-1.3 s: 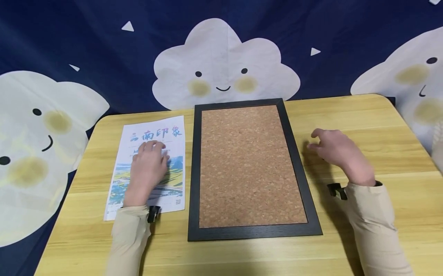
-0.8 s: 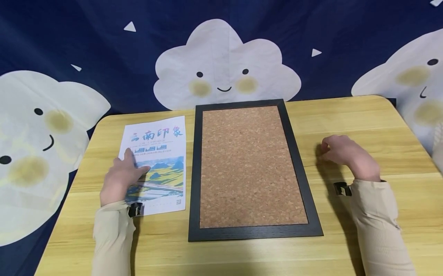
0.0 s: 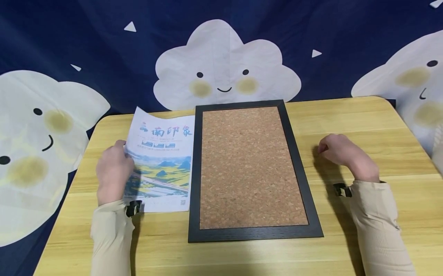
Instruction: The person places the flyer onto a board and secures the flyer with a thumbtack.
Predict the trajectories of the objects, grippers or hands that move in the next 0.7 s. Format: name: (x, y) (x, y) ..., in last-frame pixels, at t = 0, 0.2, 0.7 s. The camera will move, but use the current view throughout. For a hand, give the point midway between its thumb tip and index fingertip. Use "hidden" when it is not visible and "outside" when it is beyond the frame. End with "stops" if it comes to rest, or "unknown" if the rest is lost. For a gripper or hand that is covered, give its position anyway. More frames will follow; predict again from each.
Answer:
printed landscape flyer: (158, 163) (159, 156) (151, 125)
left hand: (121, 150) (120, 140) (99, 124)
right hand: (323, 154) (323, 152) (320, 144)

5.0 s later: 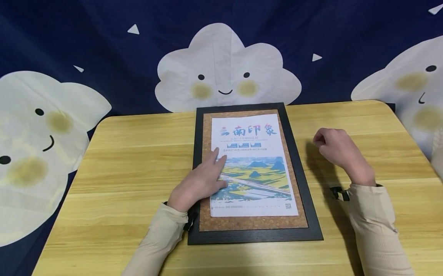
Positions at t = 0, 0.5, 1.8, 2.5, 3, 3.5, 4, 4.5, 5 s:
small thumbtack: hidden hidden hidden hidden hidden (284, 128) (262, 119) (250, 121) (244, 121)
left hand: (225, 169) (227, 182) (221, 187) (217, 187) (221, 191) (224, 195) (226, 192) stops
right hand: (320, 143) (317, 142) (316, 143) (316, 143) (309, 143) (286, 128) (262, 120) (250, 121) (243, 121)

